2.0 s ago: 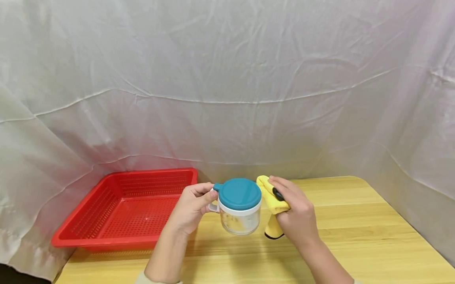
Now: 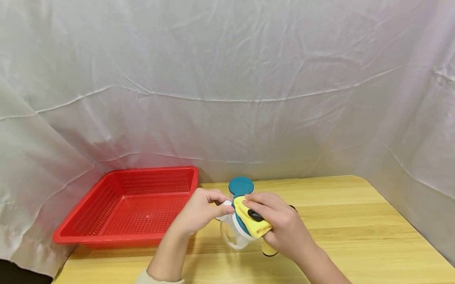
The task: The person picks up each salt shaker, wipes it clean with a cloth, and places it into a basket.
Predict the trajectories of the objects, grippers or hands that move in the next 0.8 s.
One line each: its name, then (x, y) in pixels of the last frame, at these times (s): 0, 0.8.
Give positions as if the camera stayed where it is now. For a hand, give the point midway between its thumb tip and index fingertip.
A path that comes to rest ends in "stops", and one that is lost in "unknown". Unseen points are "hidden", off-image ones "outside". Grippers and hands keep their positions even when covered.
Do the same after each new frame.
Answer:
glass salt jar with teal lid: (237, 227) (217, 185)
yellow cloth with black trim: (256, 221) (275, 204)
left hand: (236, 208) (200, 175)
right hand: (252, 208) (270, 193)

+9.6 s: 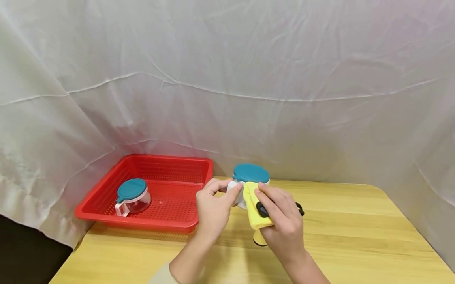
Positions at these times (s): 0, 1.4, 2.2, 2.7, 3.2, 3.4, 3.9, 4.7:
glass salt jar with teal lid: (251, 185) (246, 184) (245, 181) (249, 186) (243, 185) (240, 184) (243, 183) (247, 186)
yellow cloth with black trim: (257, 208) (254, 211) (262, 210) (275, 205) (262, 212) (257, 216) (267, 210) (268, 209)
left hand: (241, 182) (233, 178) (229, 176) (232, 178) (226, 175) (223, 173) (226, 174) (231, 177)
right hand: (256, 197) (255, 199) (262, 197) (277, 190) (261, 198) (254, 202) (266, 196) (269, 195)

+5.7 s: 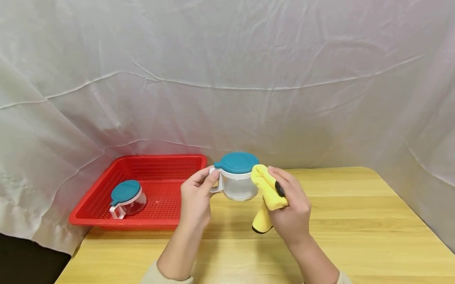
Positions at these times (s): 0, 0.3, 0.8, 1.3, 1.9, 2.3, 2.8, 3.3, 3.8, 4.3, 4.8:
glass salt jar with teal lid: (239, 176) (240, 178) (230, 175) (229, 173) (236, 177) (227, 170) (232, 175) (236, 180) (228, 175) (230, 175) (223, 172)
yellow cloth with black trim: (268, 195) (270, 194) (245, 211) (255, 205) (262, 200) (242, 212) (261, 201) (271, 193) (259, 198) (247, 209) (259, 202)
left hand: (220, 169) (218, 169) (210, 165) (209, 165) (214, 168) (205, 164) (211, 166) (214, 168) (206, 163) (207, 164) (202, 162)
right hand: (268, 180) (269, 181) (244, 198) (252, 192) (260, 187) (240, 201) (259, 188) (271, 178) (259, 183) (246, 198) (255, 189)

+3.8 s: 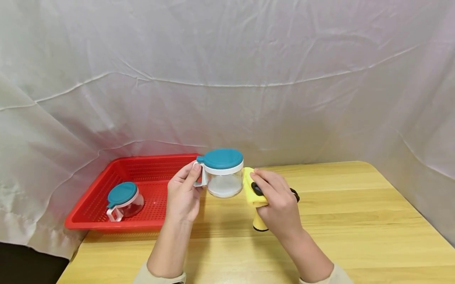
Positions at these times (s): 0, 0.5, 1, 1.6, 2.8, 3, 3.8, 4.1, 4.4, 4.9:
glass salt jar with teal lid: (224, 173) (226, 173) (219, 170) (223, 174) (227, 176) (227, 177) (238, 192) (237, 193) (240, 201) (237, 203)
yellow cloth with black trim: (255, 195) (243, 206) (255, 199) (245, 205) (259, 193) (259, 194) (277, 186) (277, 191) (268, 197) (257, 205)
left hand: (201, 162) (203, 163) (197, 161) (201, 164) (203, 164) (205, 165) (219, 175) (219, 176) (229, 182) (230, 183)
right hand: (255, 180) (241, 195) (251, 186) (243, 193) (259, 178) (258, 179) (272, 173) (271, 177) (260, 183) (250, 192)

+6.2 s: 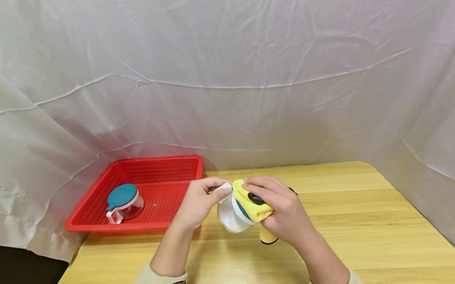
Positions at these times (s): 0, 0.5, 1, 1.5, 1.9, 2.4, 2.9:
glass salt jar with teal lid: (238, 208) (230, 195) (237, 206) (233, 203) (231, 194) (231, 183) hidden
yellow cloth with black trim: (255, 205) (255, 205) (268, 199) (254, 204) (245, 205) (261, 200) hidden
left hand: (233, 188) (221, 177) (226, 185) (230, 183) (226, 177) (211, 169) unknown
right hand: (250, 193) (247, 194) (257, 187) (250, 193) (245, 194) (254, 185) unknown

